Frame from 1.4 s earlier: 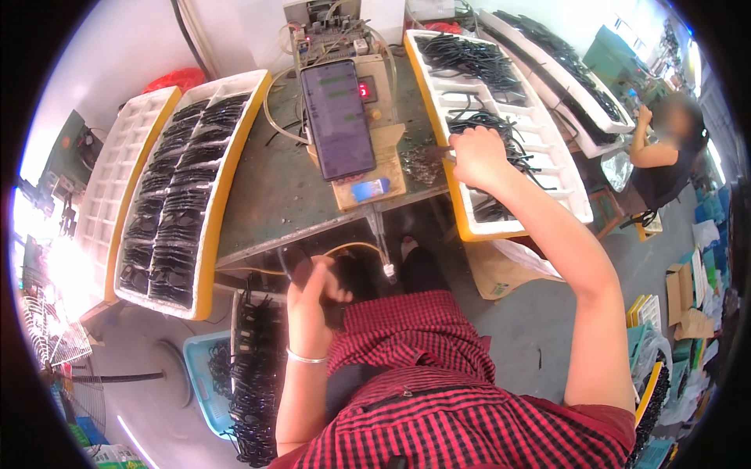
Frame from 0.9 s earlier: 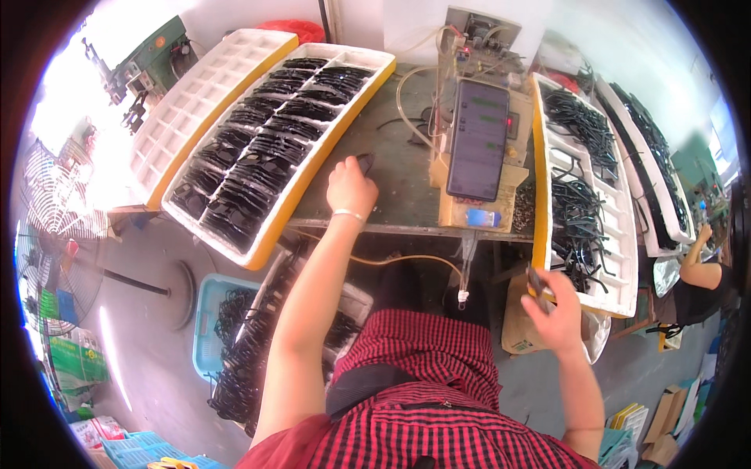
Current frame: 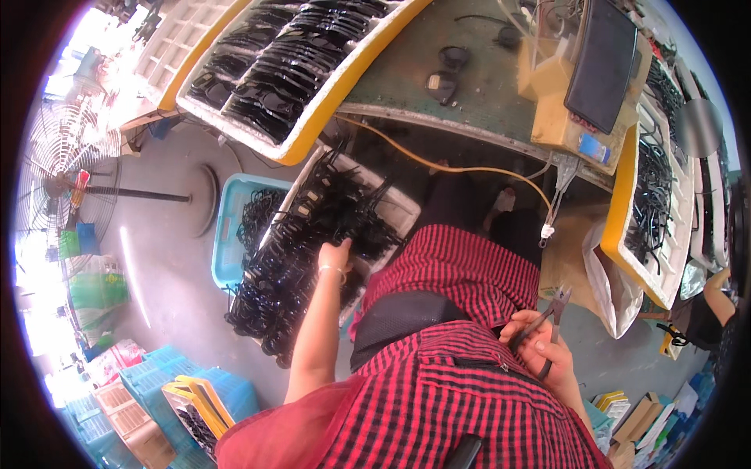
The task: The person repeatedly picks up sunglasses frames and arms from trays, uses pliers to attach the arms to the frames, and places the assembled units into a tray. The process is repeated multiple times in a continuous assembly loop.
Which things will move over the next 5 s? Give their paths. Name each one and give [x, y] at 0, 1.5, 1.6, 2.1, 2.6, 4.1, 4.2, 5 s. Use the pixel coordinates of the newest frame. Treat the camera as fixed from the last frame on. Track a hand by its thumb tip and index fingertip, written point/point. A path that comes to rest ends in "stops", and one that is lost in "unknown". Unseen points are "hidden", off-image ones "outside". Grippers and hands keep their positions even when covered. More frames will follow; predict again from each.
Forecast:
metal cutting pliers: [552, 319] [623, 292] [615, 290] [578, 252] [586, 260] [591, 259] [591, 259] [571, 269]
round black sunglasses front: hidden [498, 291] [494, 266] [494, 236] [499, 233] [502, 227] [502, 227] [478, 240]
black sunglasses temple arm: hidden [602, 282] [593, 281] [560, 244] [564, 251] [566, 251] [566, 251] [548, 265]
left hand: [348, 241]/[342, 249] [525, 316]/[525, 253] [520, 287]/[525, 251] [513, 245]/[524, 214] [516, 244]/[529, 214] [519, 242]/[532, 210] [519, 242]/[532, 210] [495, 256]/[510, 231]
right hand: [541, 343]/[519, 314] [592, 279]/[583, 276] [584, 275]/[576, 271] [563, 242]/[554, 237] [569, 250]/[561, 242] [574, 248]/[564, 240] [573, 248]/[563, 241] [554, 261]/[546, 257]

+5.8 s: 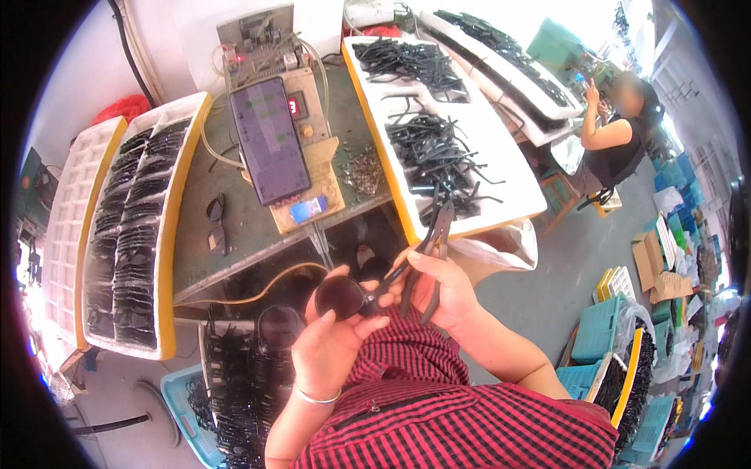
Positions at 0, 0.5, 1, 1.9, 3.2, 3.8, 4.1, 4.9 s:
metal cutting pliers: [434, 240] [480, 161] [382, 296] [389, 326] [465, 257] [468, 285] [425, 288] hidden
round black sunglasses front: [310, 312] [196, 340] [258, 314] [279, 324] hidden [222, 225] stops
black sunglasses temple arm: [401, 269] [442, 197] hidden hidden hidden hidden hidden hidden
left hand: [328, 312]/[344, 269] [213, 326]/[209, 278] [284, 316]/[280, 272] [314, 334]/[316, 292] [224, 146]/[209, 141] [176, 262]/[175, 257] [250, 375]/[229, 376] [220, 372]/[211, 369]
right hand: [415, 256]/[399, 263] [467, 149]/[453, 157] [399, 299]/[378, 262] [403, 345]/[389, 319] [445, 279]/[449, 255] [451, 306]/[452, 284] [412, 310]/[411, 292] [319, 200]/[319, 190]

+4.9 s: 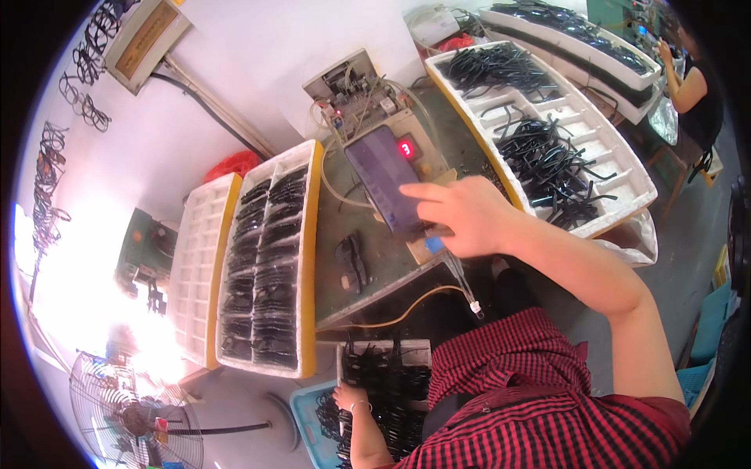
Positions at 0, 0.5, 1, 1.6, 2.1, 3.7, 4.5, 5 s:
metal cutting pliers: hidden hidden [480, 276] [516, 304] [520, 305] [524, 284] stops
round black sunglasses front: hidden hidden hidden [426, 334] [497, 365] [445, 326] stops
black sunglasses temple arm: hidden hidden hidden hidden [505, 319] [510, 289] stops
left hand: [354, 388]/[345, 385] [349, 395]/[346, 392] [351, 393]/[345, 393] [412, 368]/[432, 368] [495, 374]/[474, 324] [449, 309]/[464, 297] unknown
right hand: [444, 231]/[443, 223] [470, 260]/[460, 250] [493, 274]/[488, 263] [498, 328]/[478, 312] [504, 315]/[507, 316] [504, 292]/[501, 295] stops

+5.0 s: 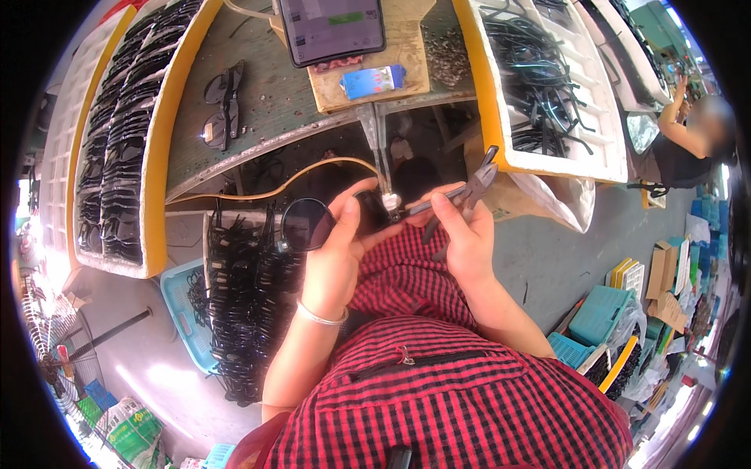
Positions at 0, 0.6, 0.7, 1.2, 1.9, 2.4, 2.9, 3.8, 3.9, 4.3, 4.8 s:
metal cutting pliers: [471, 193] [471, 192] [472, 192] [465, 209] [561, 147] [426, 272] [414, 282] [566, 168] [568, 182] [567, 201] [555, 204]
round black sunglasses front: [336, 219] [336, 219] [336, 218] [334, 236] [295, 274] [248, 259] [266, 267] [208, 110] [212, 107] stops
black sunglasses temple arm: [448, 195] [449, 195] [449, 194] [434, 220] hidden hidden hidden hidden hidden hidden hidden
left hand: [348, 196]/[375, 183] [347, 195]/[374, 183] [347, 195]/[374, 183] [343, 217]/[376, 206] [321, 269]/[371, 237] [261, 246]/[329, 209] [305, 258]/[354, 224] [214, 109]/[199, 130] [219, 103]/[199, 125] [313, 67]/[300, 59] [319, 66]/[306, 57]
right hand: [439, 196]/[431, 194] [440, 196]/[432, 194] [440, 196]/[432, 193] [439, 212]/[430, 213] [570, 127]/[535, 112] [436, 276]/[421, 241] [425, 291]/[411, 264] [551, 175]/[565, 151] [553, 187]/[565, 164] [544, 208]/[555, 187] [531, 215]/[540, 192]

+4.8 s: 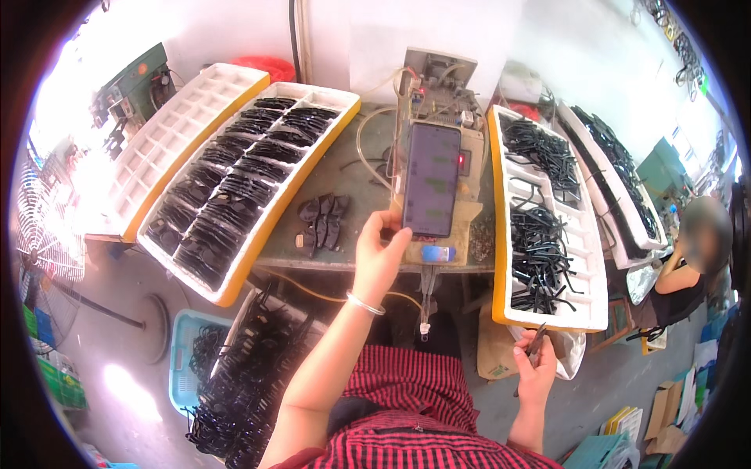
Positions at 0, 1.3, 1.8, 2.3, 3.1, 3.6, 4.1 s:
metal cutting pliers: [535, 344] [438, 364] [434, 368] [440, 372] [330, 348] [320, 344] [314, 354]
left hand: [408, 230]/[401, 221] [417, 229]/[401, 231] [418, 228]/[402, 232] [431, 229]/[411, 227] [432, 232]/[411, 221] stops
right hand: [517, 351]/[526, 336] [447, 354]/[422, 355] [434, 364]/[415, 360] [441, 366]/[426, 364] [318, 339]/[321, 335] [311, 343]/[314, 341] [308, 354]/[308, 356]

